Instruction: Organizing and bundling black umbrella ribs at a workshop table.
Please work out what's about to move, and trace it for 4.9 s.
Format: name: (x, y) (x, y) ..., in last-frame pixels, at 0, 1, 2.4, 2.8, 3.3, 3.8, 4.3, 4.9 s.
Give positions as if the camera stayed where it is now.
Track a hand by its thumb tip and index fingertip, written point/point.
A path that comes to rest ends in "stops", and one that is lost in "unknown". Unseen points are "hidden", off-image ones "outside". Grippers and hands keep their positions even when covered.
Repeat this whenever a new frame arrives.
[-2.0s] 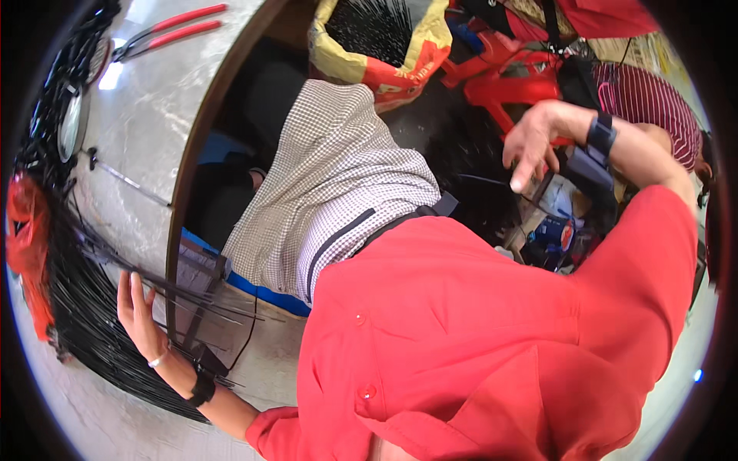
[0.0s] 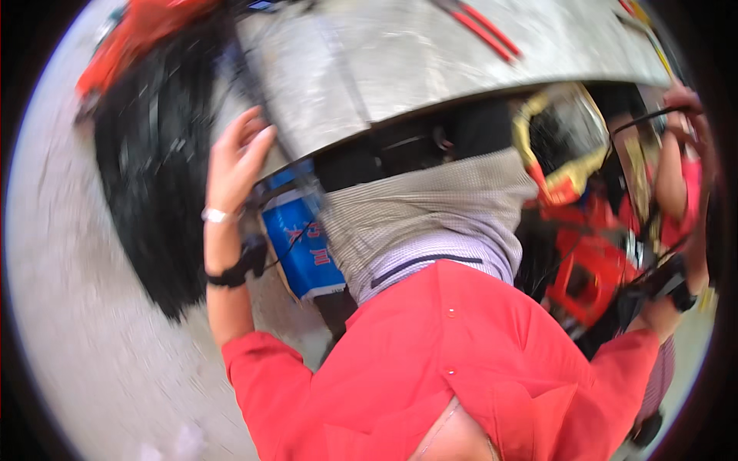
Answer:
bundle of black umbrella ribs: (259, 109) (275, 140) (281, 138) (279, 133) (284, 128) (281, 135) (276, 131) (250, 144)
left hand: (269, 132)/(259, 114) (257, 129)/(262, 128) (283, 154)/(270, 146) (289, 156)/(278, 144) (282, 158)/(276, 147) (264, 163)/(266, 155) (248, 172)/(236, 173) (238, 166)/(240, 165)
right hand: (665, 105)/(651, 83) (303, 160)/(313, 168) (297, 175)/(293, 184) (302, 176)/(296, 182) (311, 162)/(308, 172) (302, 173)/(300, 179) (300, 174)/(299, 172) (263, 189)/(256, 199)

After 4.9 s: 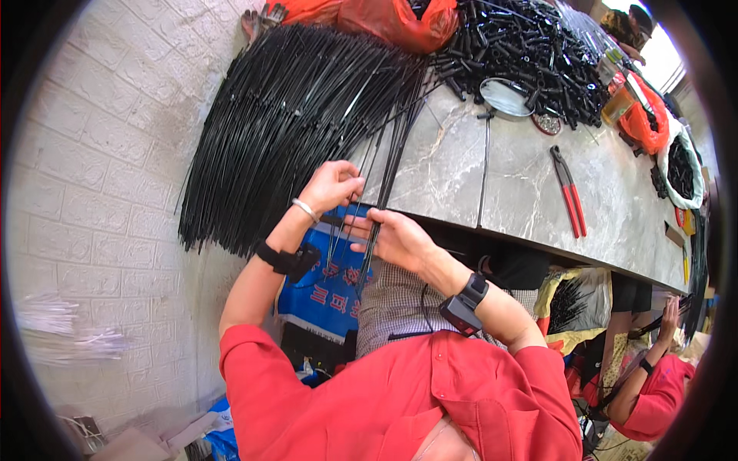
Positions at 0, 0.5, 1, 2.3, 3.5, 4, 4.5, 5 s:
bundle of black umbrella ribs: (390, 173) (410, 184) (420, 176) (540, 167) (669, 331) (665, 364) (664, 377) (636, 396)
left hand: (362, 179)/(360, 179) (335, 196)/(328, 183) (347, 339)/(348, 338) (384, 94)/(366, 58) (653, 288)/(656, 280) (681, 318)/(686, 311) (688, 315)/(693, 305) (671, 364)/(677, 356)
right hand: (373, 211)/(359, 213) (397, 206)/(387, 210) (409, 194)/(400, 200) (554, 185)/(528, 182) (636, 339)/(634, 331) (633, 360)/(631, 348) (615, 385)/(613, 369) (614, 381)/(612, 368)

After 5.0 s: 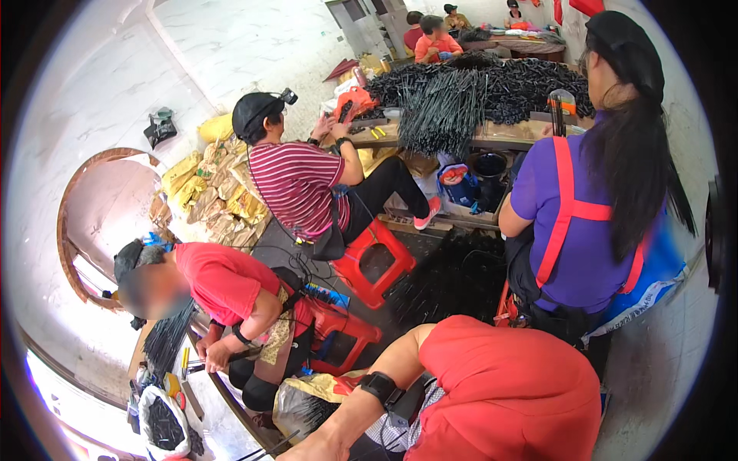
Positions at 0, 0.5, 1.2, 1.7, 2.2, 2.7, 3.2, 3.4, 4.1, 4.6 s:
bundle of black umbrella ribs: (254, 454) outside outside outside outside outside outside outside outside outside
left hand: (201, 344)/(195, 342) outside unknown
right hand: outside outside (250, 460)/outside outside outside outside outside outside outside outside

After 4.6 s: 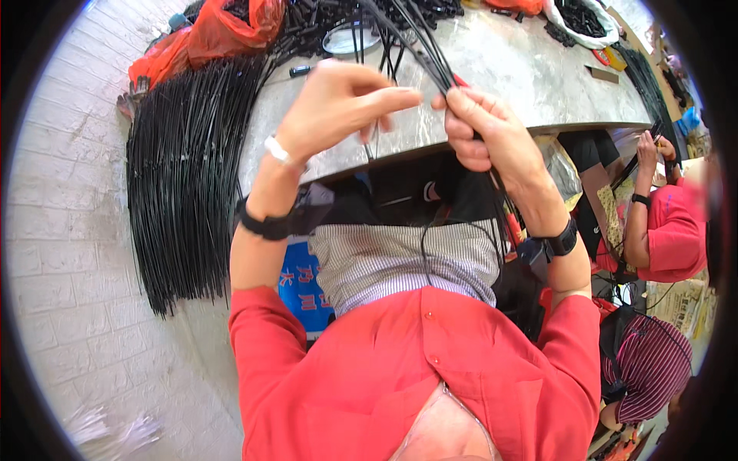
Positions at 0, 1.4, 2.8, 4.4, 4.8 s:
bundle of black umbrella ribs: (444, 81) (479, 97) (416, 129) (369, 126) (369, 137)
left hand: (412, 84)/(399, 91) (477, 85)/(487, 58) (360, 79)/(381, 60) (410, 142)/(412, 137) (404, 159)/(419, 150)
right hand: (454, 93)/(438, 110) (523, 169)/(491, 151) (431, 160)/(418, 160) (401, 175)/(400, 168) (447, 237)/(443, 227)

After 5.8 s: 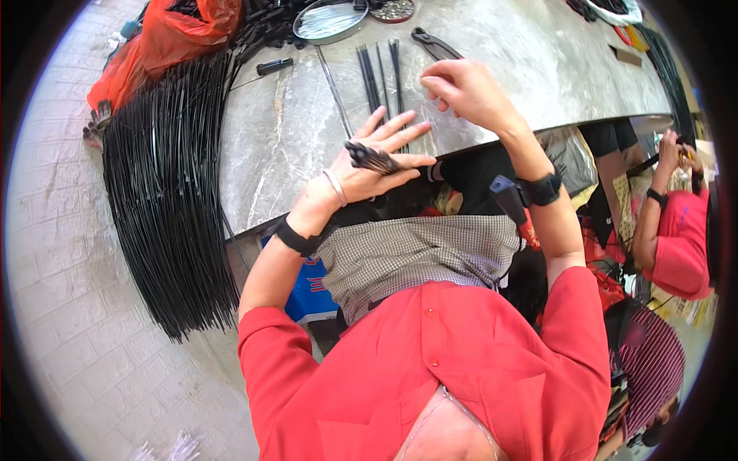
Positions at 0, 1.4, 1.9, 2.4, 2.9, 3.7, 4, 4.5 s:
bundle of black umbrella ribs: (381, 150) (415, 145) (414, 144) (407, 150) (400, 157) (401, 155) (403, 158) (400, 152)
left hand: (413, 174)/(432, 161) (426, 169)/(440, 156) (426, 168)/(439, 154) (424, 177)/(443, 162) (415, 175)/(438, 161) (419, 178)/(440, 162) (421, 179)/(440, 164) (420, 173)/(439, 158)
right hand: (425, 81)/(425, 82) (390, 74)/(413, 83) (401, 70)/(408, 68) (387, 76)/(393, 67) (468, 112)/(440, 107) (381, 74)/(392, 74) (380, 73)/(393, 72) (366, 85)/(385, 77)

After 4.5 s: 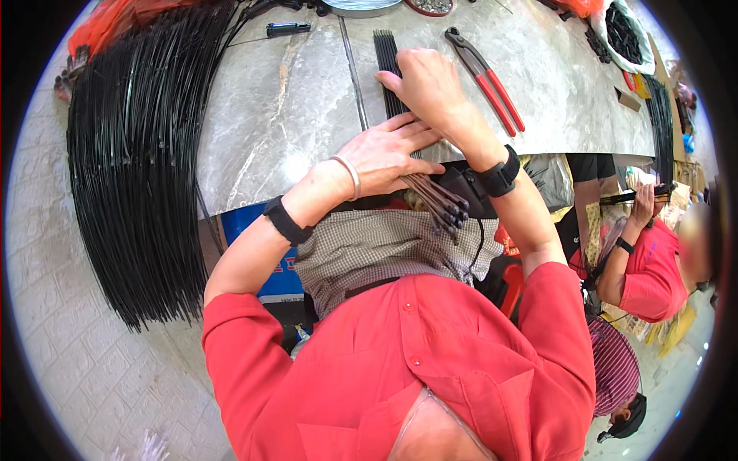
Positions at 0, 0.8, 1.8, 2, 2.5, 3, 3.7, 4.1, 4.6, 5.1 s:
bundle of black umbrella ribs: (406, 156) (417, 160) (421, 164) (416, 167) (408, 176) (405, 175) (404, 182) (403, 186) (403, 186) hidden
thin silver wire: hidden hidden hidden hidden (351, 3) (394, 47) (405, 38) stops
left hand: (424, 180)/(444, 169) (415, 191)/(447, 174) (420, 186)/(451, 178) (414, 185)/(445, 175) (415, 189)/(445, 177) (415, 183)/(447, 176) (413, 186)/(447, 178) stops
right hand: (382, 77)/(403, 73) (326, 14)/(325, 6) outside outside (362, 1)/(362, 0) (423, 47)/(417, 41) (434, 35)/(432, 35) (431, 35)/(429, 35) (428, 35)/(429, 35) (426, 39)/(428, 40)

